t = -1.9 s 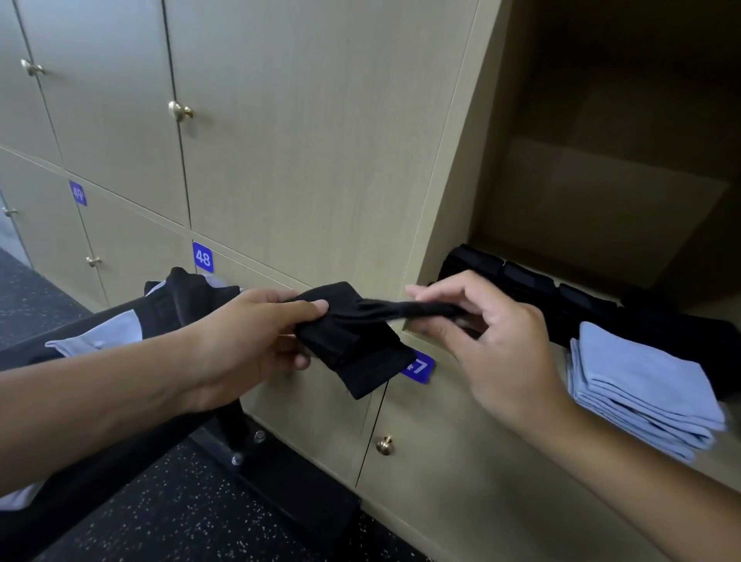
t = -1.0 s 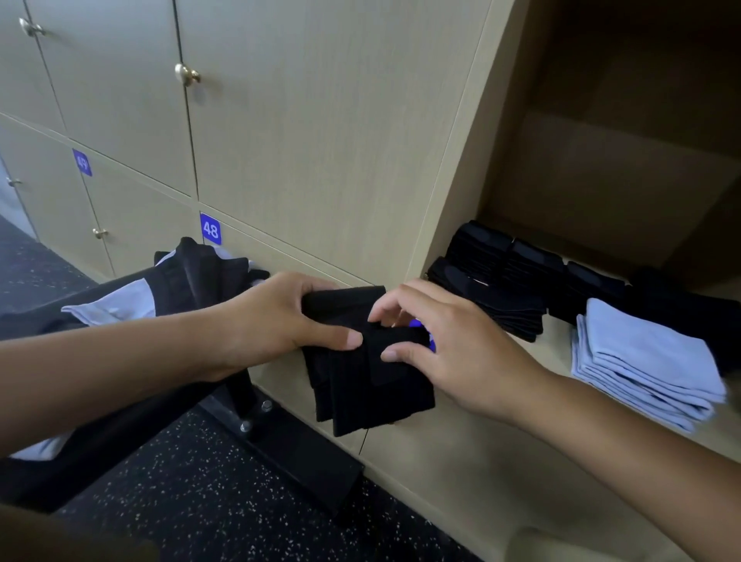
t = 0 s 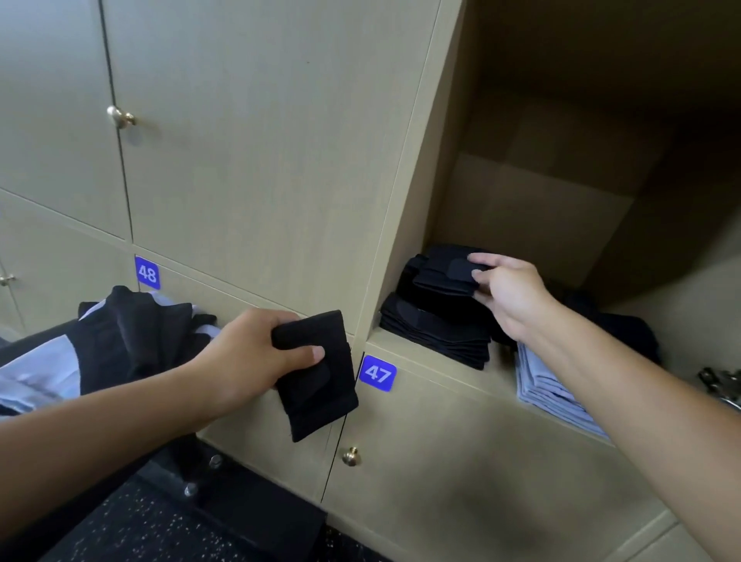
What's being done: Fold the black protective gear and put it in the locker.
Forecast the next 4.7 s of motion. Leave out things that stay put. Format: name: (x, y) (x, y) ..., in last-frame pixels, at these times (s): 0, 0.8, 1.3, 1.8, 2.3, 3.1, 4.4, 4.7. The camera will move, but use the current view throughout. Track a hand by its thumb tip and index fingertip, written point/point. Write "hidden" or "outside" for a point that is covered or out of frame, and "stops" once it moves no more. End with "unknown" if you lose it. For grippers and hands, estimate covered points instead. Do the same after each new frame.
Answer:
black wrist wrap: (452, 270) (437, 259) (433, 266) stops
black wrist wrap: (316, 373) (305, 378) (296, 375) (295, 349) (318, 323) (401, 371) (524, 283) (541, 281)
left hand: (319, 351)/(313, 357) (313, 356)/(311, 366) (306, 351)/(307, 361) (298, 324)/(293, 333) (309, 302)/(318, 304) (376, 334)/(371, 342) (373, 340)/(373, 354) (377, 349)/(384, 362)
right hand: (474, 279)/(465, 257) (459, 264)/(456, 250) (448, 256)/(461, 255) (467, 259)/(466, 270) (361, 359)/(368, 368) (419, 309)/(415, 308) (546, 280)/(538, 267) (562, 276)/(559, 266)

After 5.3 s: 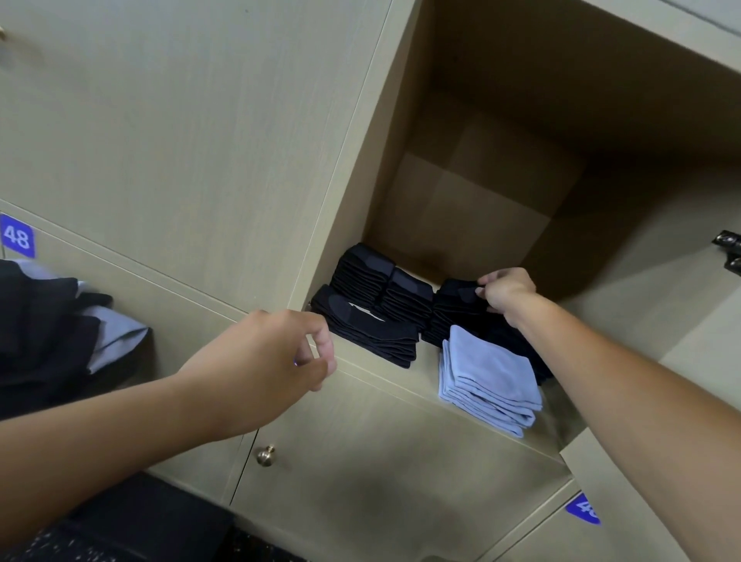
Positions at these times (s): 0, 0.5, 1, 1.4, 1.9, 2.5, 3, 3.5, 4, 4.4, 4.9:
black protective sleeve: (25, 313) (25, 313) (25, 313) (25, 313) (25, 313) (25, 313) outside (6, 282) (148, 291) (196, 304) (237, 314)
left hand: (323, 358)/(327, 370) (333, 359)/(329, 363) (328, 358)/(325, 365) (304, 354)/(300, 363) (211, 355)/(202, 366) outside (6, 380)/(27, 313) (25, 279)/(12, 258) (117, 232)/(135, 231) (150, 234)/(179, 241) (180, 316)/(203, 305)
right hand: (483, 292)/(481, 285) (490, 298)/(489, 283) (468, 292)/(465, 287) (418, 312)/(412, 310) (311, 365)/(302, 359) (209, 395)/(207, 383) (198, 412)/(195, 394) (223, 402)/(215, 381) (174, 416)/(215, 279) (187, 420)/(209, 284) (277, 296)/(269, 295)

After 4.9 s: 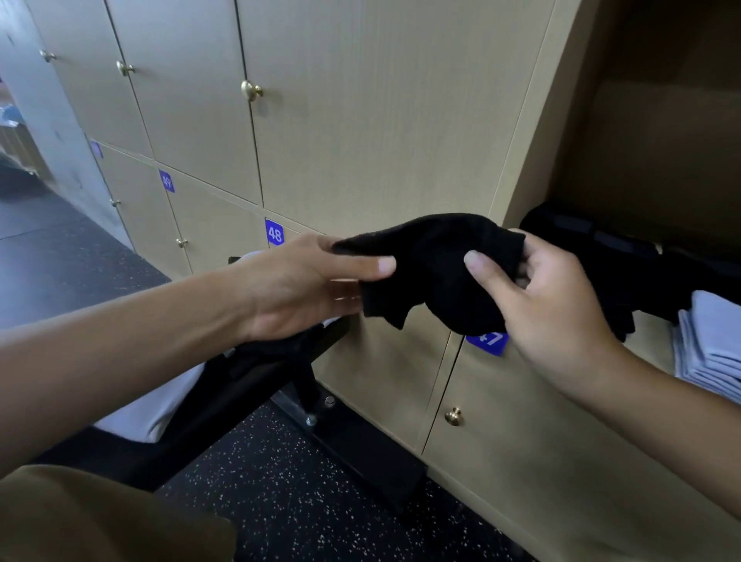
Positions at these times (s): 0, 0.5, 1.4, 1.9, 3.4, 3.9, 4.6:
black protective sleeve: (434, 269) (456, 298) (462, 279) (455, 327) (518, 272) (528, 259) (576, 304)
left hand: (389, 273)/(402, 267) (382, 290)/(372, 290) (356, 235)/(357, 257) (426, 260)/(395, 265) (465, 244)/(474, 274) (459, 222)/(464, 230) (553, 266)/(573, 216)
right hand: (468, 253)/(461, 251) (551, 242)/(539, 235) (587, 235)/(562, 239) (504, 263)/(497, 258) (564, 247)/(566, 212) (579, 221)/(574, 219) (596, 240)/(637, 215)

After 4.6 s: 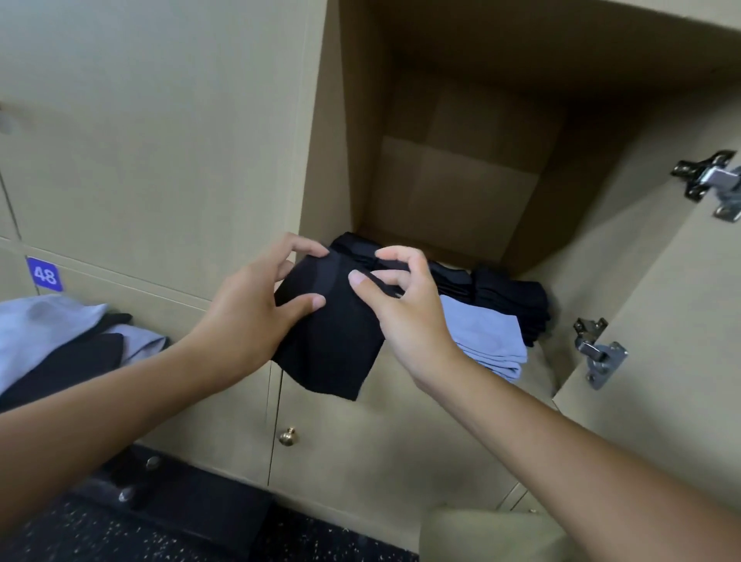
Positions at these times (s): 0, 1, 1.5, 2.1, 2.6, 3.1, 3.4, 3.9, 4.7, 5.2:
black protective sleeve: (330, 324) (361, 288) (352, 354) (409, 261) (498, 242) (496, 251) (499, 263) (492, 271) (511, 284) (511, 284)
left hand: (322, 294)/(328, 255) (328, 284)/(337, 286) (323, 302)/(333, 325) (348, 326)/(347, 328) (359, 362)/(364, 370) (374, 371)/(373, 377) (376, 372)/(372, 376) (370, 385)/(362, 391) (344, 374)/(336, 380) (289, 347)/(275, 354)
right hand: (349, 271)/(374, 251) (388, 270)/(377, 263) (356, 311)/(355, 283) (437, 258)/(439, 233) (524, 230)/(522, 214) (514, 245)/(513, 233) (519, 261)/(518, 251) (519, 265)/(519, 262) (489, 251)/(489, 261) (430, 264)/(425, 275)

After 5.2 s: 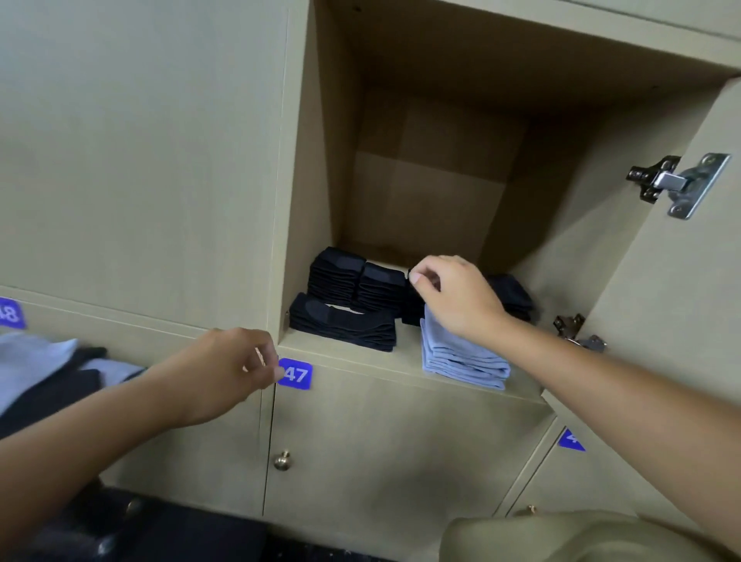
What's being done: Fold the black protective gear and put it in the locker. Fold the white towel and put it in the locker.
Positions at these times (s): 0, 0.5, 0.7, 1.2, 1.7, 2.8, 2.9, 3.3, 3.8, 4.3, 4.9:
pale grey-white cloth sleeve: (29, 359) (29, 359) (29, 359) (29, 359) (29, 359) outside outside (41, 356) (168, 329) (208, 378) (285, 369)
left hand: (284, 368)/(270, 375) (218, 368)/(214, 370) (174, 368)/(162, 376) outside outside outside outside outside (49, 279)/(66, 311) (183, 300)/(194, 315) (268, 291)/(269, 305)
right hand: (417, 274)/(412, 285) (317, 361)/(310, 362) (281, 376)/(276, 366) (208, 416)/(200, 398) (186, 428)/(180, 412) (166, 406)/(179, 329) (162, 413)/(187, 325) (208, 364)/(212, 365) (305, 285)/(285, 287) (301, 289)/(281, 299) (280, 302)/(265, 305)

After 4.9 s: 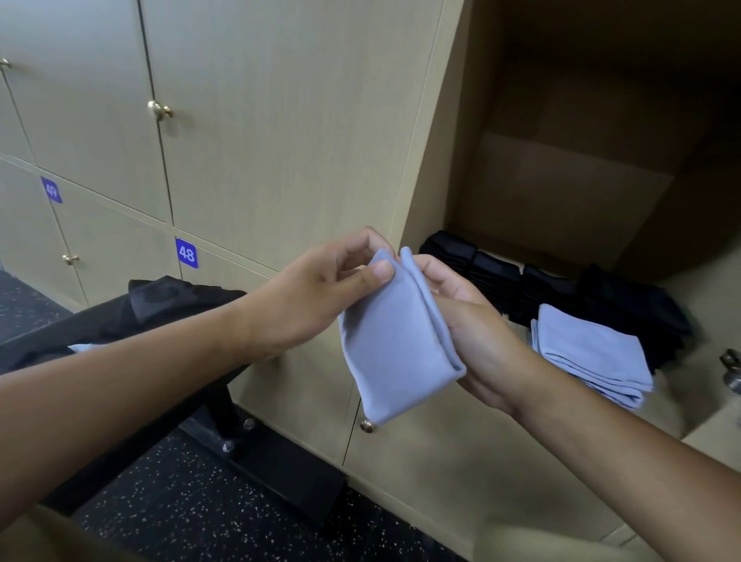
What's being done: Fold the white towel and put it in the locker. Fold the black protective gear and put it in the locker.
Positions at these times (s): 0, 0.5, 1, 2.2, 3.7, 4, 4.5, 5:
pale grey-white cloth sleeve: (399, 338) (412, 344) (372, 325) (495, 295) (591, 336) (594, 332) (593, 342) (593, 342)
left hand: (390, 264)/(387, 277) (401, 266)/(392, 287) (367, 254)/(356, 273) (453, 276)/(449, 261) (568, 322)/(555, 313) (571, 310)/(563, 306) (537, 307)/(528, 305) (454, 321)/(447, 321)
right hand: (399, 276)/(384, 277) (428, 275)/(419, 267) (405, 316)/(412, 322) (510, 305)/(510, 279) (617, 347)/(621, 332) (636, 335)/(618, 334) (558, 331)/(564, 308) (539, 312)/(537, 302)

